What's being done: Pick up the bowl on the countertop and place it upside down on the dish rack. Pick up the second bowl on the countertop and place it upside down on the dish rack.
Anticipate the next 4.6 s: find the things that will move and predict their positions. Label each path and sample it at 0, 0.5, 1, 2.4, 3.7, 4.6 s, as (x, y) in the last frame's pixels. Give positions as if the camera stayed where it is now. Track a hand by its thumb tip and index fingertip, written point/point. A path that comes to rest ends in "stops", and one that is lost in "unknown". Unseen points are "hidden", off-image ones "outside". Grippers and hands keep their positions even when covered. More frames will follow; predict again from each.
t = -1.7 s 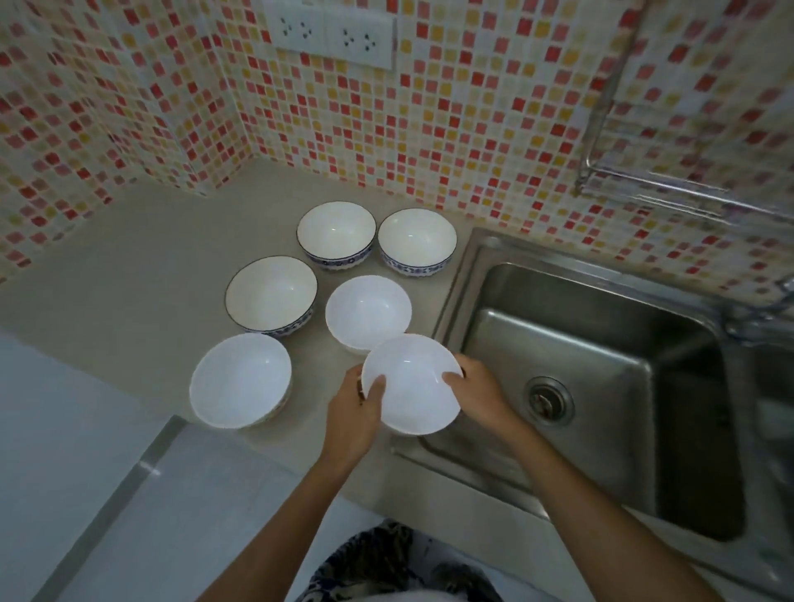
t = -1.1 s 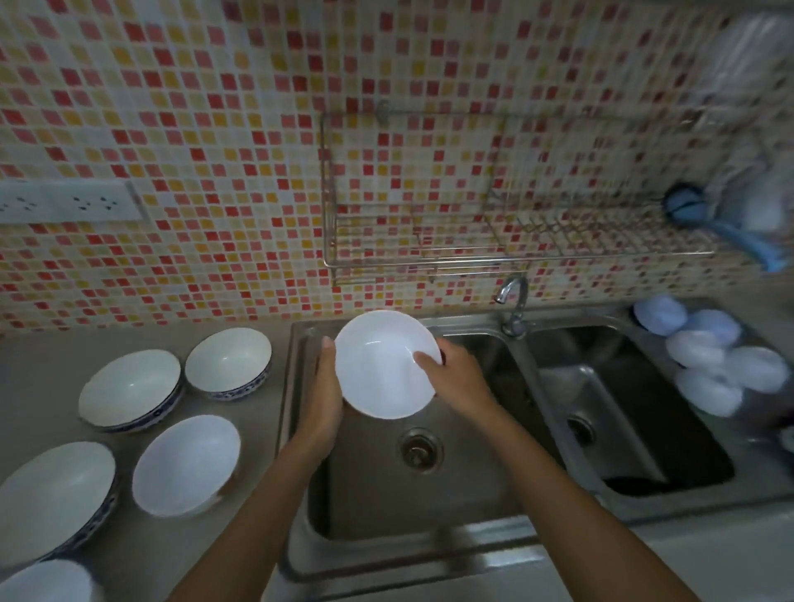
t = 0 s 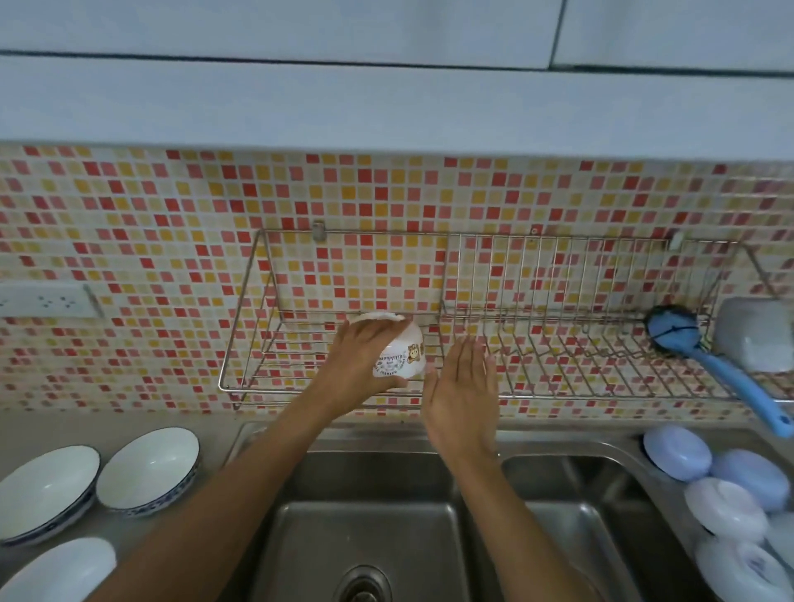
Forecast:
white bowl with cartoon print: (391, 346) (388, 351) (407, 338) stops
white bowl with colorful print: (60, 575) (60, 575) (60, 575) (65, 598) (273, 402) (312, 348)
left hand: (406, 383)/(403, 318) (388, 366)/(387, 334) (391, 358)/(400, 320) outside (167, 392)/(193, 389) (347, 374)/(324, 325)
right hand: (431, 368)/(461, 345) (432, 369)/(459, 347) (434, 369)/(459, 351) outside/(123, 587) (357, 391)/(372, 369) (383, 393)/(405, 363)

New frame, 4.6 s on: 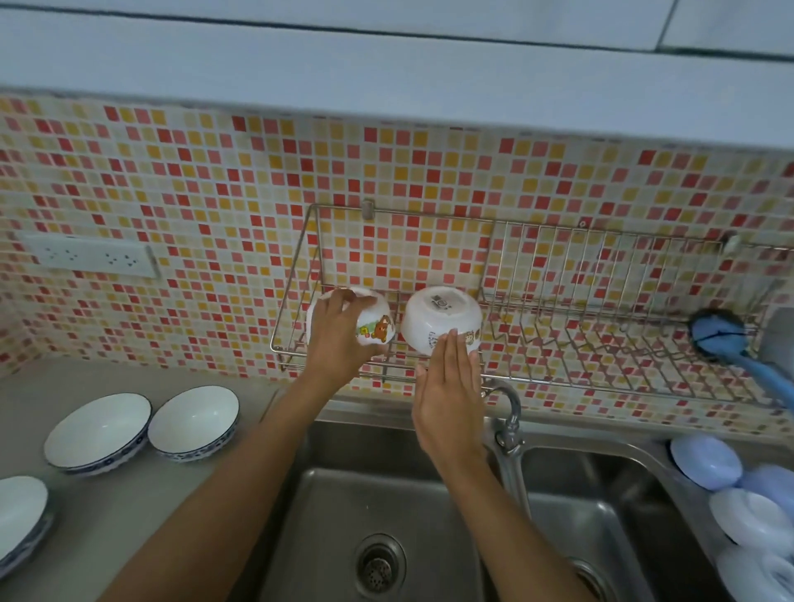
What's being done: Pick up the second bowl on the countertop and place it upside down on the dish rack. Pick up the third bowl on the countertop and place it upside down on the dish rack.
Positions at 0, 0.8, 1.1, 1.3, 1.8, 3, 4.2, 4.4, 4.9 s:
white bowl with cartoon print: outside outside outside outside outside outside (386, 338) (408, 302) (461, 299)
left hand: (389, 347)/(370, 299) (368, 338)/(363, 308) (372, 335)/(369, 305) (370, 335)/(363, 308) (306, 430)/(295, 384) outside (353, 298)/(344, 268) (408, 283)/(371, 237) (460, 338)/(459, 261)
right hand: (423, 367)/(445, 342) (427, 368)/(443, 341) (428, 369)/(442, 341) (429, 376)/(441, 349) (341, 460)/(364, 428) (97, 592)/(104, 601) (471, 355)/(505, 332) (473, 359)/(501, 337) (474, 362)/(499, 344)

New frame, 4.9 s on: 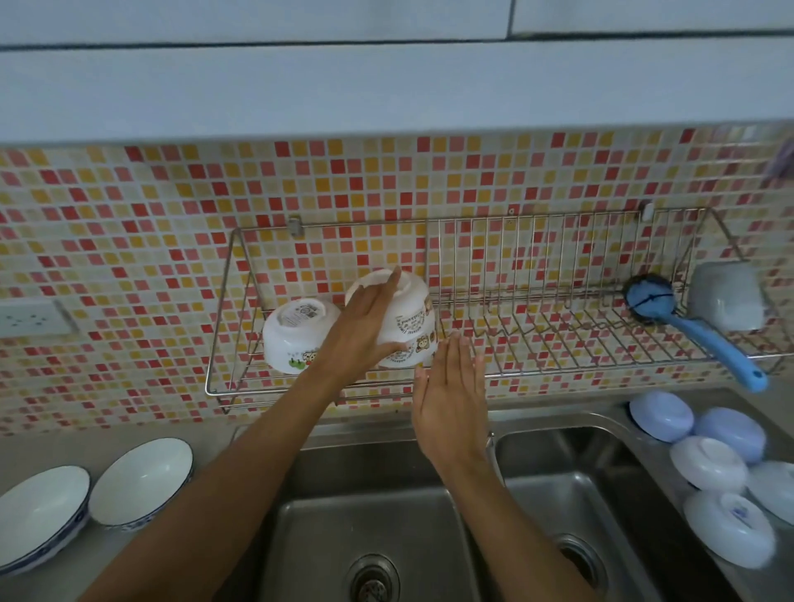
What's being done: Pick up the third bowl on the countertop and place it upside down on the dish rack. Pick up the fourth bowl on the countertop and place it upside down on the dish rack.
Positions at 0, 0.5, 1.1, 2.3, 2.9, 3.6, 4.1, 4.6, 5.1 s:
white bowl with cartoon print: (393, 309) (397, 321) stops
blue-patterned white bowl: outside outside outside outside outside (113, 551) (223, 425) (283, 297) (313, 301)
left hand: (407, 345)/(393, 268) (402, 359)/(403, 294) (401, 344)/(397, 303) outside outside outside/(45, 535) (119, 412)/(150, 398) (246, 261)/(232, 230) (325, 352)/(333, 299)
right hand: (423, 368)/(448, 345) (423, 369)/(446, 345) (424, 370)/(447, 345) outside/(120, 543) outside (116, 584)/(140, 544) (304, 404)/(336, 361) (351, 374)/(391, 336) (353, 374)/(392, 339)

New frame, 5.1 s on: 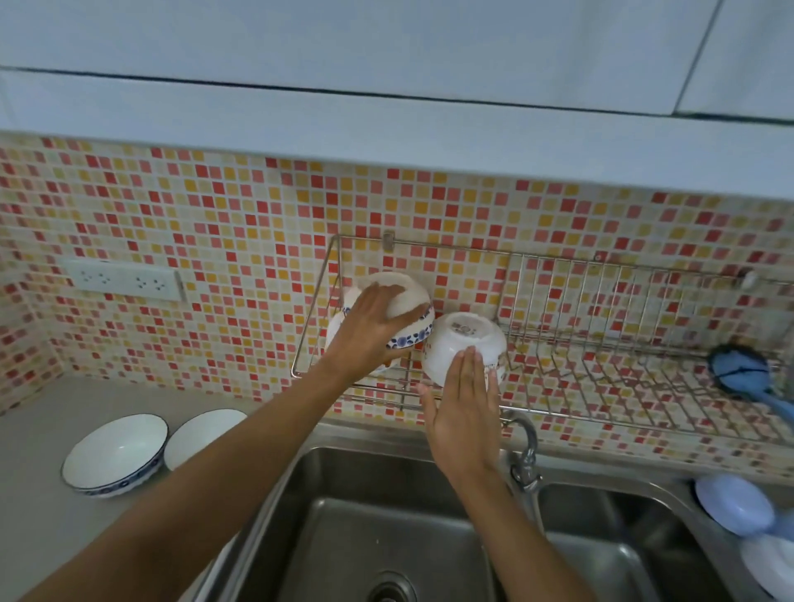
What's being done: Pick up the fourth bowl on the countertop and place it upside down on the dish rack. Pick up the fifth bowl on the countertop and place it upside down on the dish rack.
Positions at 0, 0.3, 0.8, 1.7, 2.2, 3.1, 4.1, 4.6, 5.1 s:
blue-patterned white bowl: (392, 310) (376, 305) (378, 333) (372, 340) stops
blue-patterned white bowl: (202, 436) (202, 436) (202, 436) (202, 436) (202, 436) (230, 462) (386, 398) (469, 289) (464, 329)
left hand: (398, 359)/(415, 312) (395, 352)/(403, 310) (394, 375)/(405, 325) (369, 363)/(368, 331) (180, 454)/(172, 428) (198, 427)/(210, 436) (338, 346)/(362, 350) (474, 269)/(461, 240) (489, 364)/(498, 326)
right hand: (425, 385)/(463, 359) (426, 386)/(464, 359) (426, 385)/(463, 360) (424, 386)/(461, 354) (230, 497)/(269, 464) (240, 501)/(244, 492) (482, 385)/(530, 362) stops

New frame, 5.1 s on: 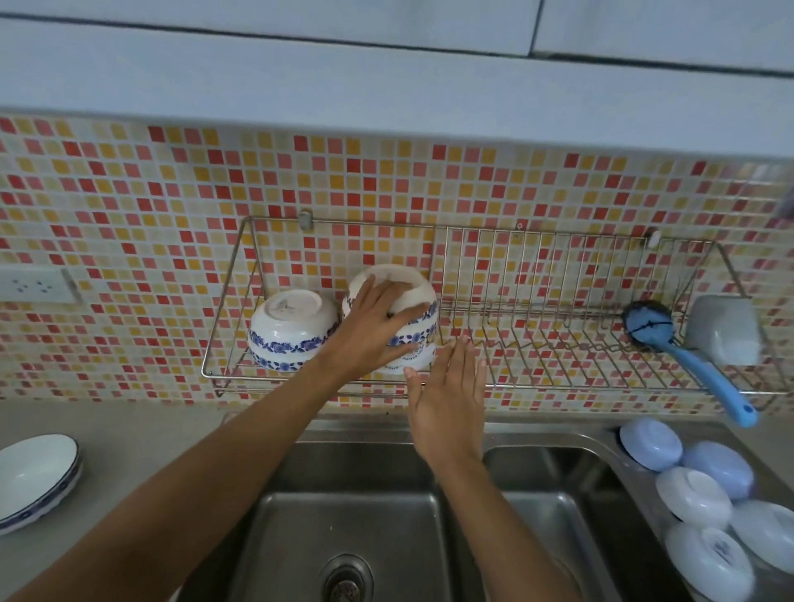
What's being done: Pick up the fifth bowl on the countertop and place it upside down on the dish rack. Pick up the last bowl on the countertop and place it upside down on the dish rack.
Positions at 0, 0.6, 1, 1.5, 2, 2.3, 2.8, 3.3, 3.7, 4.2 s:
blue-patterned white bowl: (392, 308) (393, 326) stops
blue-patterned white bowl: (36, 482) (36, 482) (36, 482) (36, 482) (26, 481) (40, 483) (114, 499) (185, 450) (252, 325) (304, 281)
left hand: (416, 341)/(423, 302) (399, 368)/(413, 310) (316, 363)/(313, 324) outside outside outside (22, 474)/(88, 470) (93, 432)/(139, 413) (182, 291)/(186, 274) (330, 304)/(301, 248)
right hand: (411, 367)/(454, 337) (413, 369)/(453, 341) (361, 409)/(398, 371) (34, 524)/(92, 464) (12, 501)/(57, 507) (45, 511)/(29, 524) (137, 535)/(118, 551) (314, 396)/(313, 391) (361, 367)/(414, 329) (366, 369)/(413, 328)

